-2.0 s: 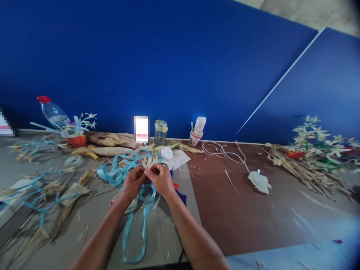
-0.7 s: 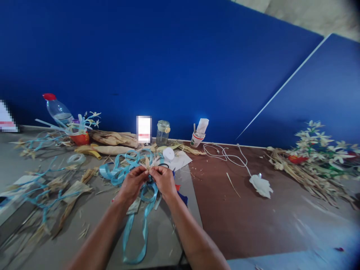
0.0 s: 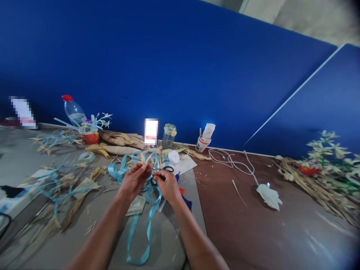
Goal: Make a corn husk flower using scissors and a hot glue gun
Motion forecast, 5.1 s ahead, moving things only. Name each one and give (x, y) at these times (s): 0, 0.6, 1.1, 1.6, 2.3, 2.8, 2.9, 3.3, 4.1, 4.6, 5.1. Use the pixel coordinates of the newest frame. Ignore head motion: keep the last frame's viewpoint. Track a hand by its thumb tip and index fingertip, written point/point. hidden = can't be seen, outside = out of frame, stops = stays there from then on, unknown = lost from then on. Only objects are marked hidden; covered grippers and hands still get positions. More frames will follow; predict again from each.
corn husk flower: (146, 161) (147, 162) (137, 158) (149, 164) (159, 170) (160, 170) (159, 170) (159, 171) (160, 171) (159, 171) (155, 169)
piece of dried corn husk: (136, 205) (136, 205) (136, 205) (148, 193) (163, 179) stops
left hand: (148, 166)/(145, 167) (147, 169)/(145, 171) (139, 166)/(135, 164) (149, 170)/(146, 171) (159, 177)/(156, 179) (159, 179)/(157, 179) (158, 178)/(156, 179) (159, 178)/(158, 179) (159, 179)/(157, 180) (157, 180)/(155, 179) (153, 178)/(150, 178)
right hand: (155, 177)/(152, 177) (153, 176)/(153, 180) (142, 202)/(138, 205) (146, 189)/(147, 196) (164, 171)/(164, 173) (166, 168)/(168, 172) (165, 167)/(166, 173) (162, 171)/(163, 174) (166, 169)/(168, 173) (168, 170)/(170, 173) (172, 166)/(175, 169)

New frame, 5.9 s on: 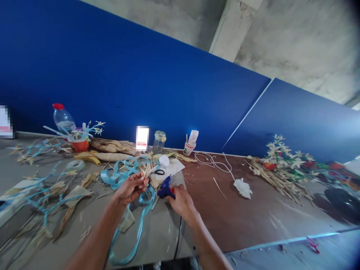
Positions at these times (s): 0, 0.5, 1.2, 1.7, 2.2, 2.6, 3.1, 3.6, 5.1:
blue hot glue gun: (165, 189) (165, 190) (171, 179) (166, 180) (164, 181) (162, 181) (161, 182) hidden (160, 184)
right hand: (170, 197)/(171, 191) (172, 199)/(170, 192) (171, 185)/(163, 184) (159, 188)/(158, 184) stops

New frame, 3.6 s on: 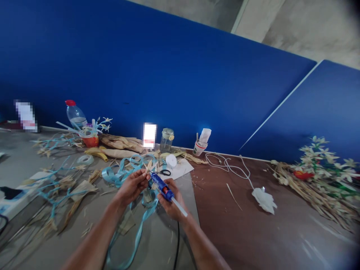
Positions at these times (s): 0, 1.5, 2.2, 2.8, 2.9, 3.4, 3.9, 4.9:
blue hot glue gun: hidden (162, 188) (162, 188) (162, 188) (162, 188) (168, 186) (175, 189) (181, 201)

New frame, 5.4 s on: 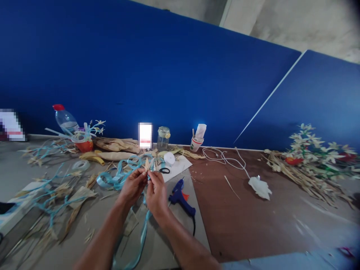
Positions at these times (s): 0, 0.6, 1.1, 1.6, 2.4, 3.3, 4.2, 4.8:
corn husk flower: (148, 166) (148, 165) (155, 170) (155, 169) (156, 169) (157, 170) stops
left hand: (147, 173)/(146, 173) (147, 173)/(145, 173) (155, 176)/(153, 179) (154, 177)/(152, 178) (154, 176)/(154, 177) (155, 176)/(154, 179) (154, 177)/(152, 177) (154, 179)/(155, 178)
right hand: (151, 182)/(146, 171) (150, 183)/(144, 170) (159, 169)/(158, 175) (160, 173)/(161, 176) (159, 173)/(159, 176) (160, 172)/(159, 175) (162, 170)/(163, 175) (160, 172)/(160, 177)

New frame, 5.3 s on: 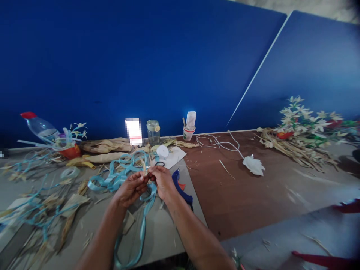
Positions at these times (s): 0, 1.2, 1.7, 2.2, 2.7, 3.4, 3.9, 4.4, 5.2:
corn husk flower: (145, 170) (144, 170) (144, 172) (141, 176) (136, 174) (140, 167) stops
right hand: (150, 169)/(150, 173) (149, 172)/(147, 174) (148, 171)/(151, 174) (149, 169)/(153, 173) (159, 161)/(159, 169) (149, 171)/(149, 171) (145, 175)/(146, 175) stops

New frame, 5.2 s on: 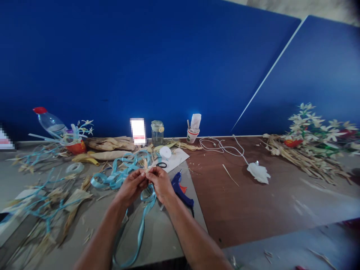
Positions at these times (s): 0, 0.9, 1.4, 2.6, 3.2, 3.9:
corn husk flower: (146, 167) (144, 167) (144, 166) (136, 161) (142, 166) (150, 171)
left hand: (146, 173)/(145, 176) (143, 172)/(143, 174) (145, 173)/(144, 175) (138, 170)/(137, 170) (144, 174)/(142, 176) (151, 179)/(149, 180)
right hand: (146, 174)/(150, 173) (146, 176)/(150, 171) (147, 175)/(149, 173) (148, 174)/(149, 171) (153, 167)/(151, 170) (158, 164)/(160, 170)

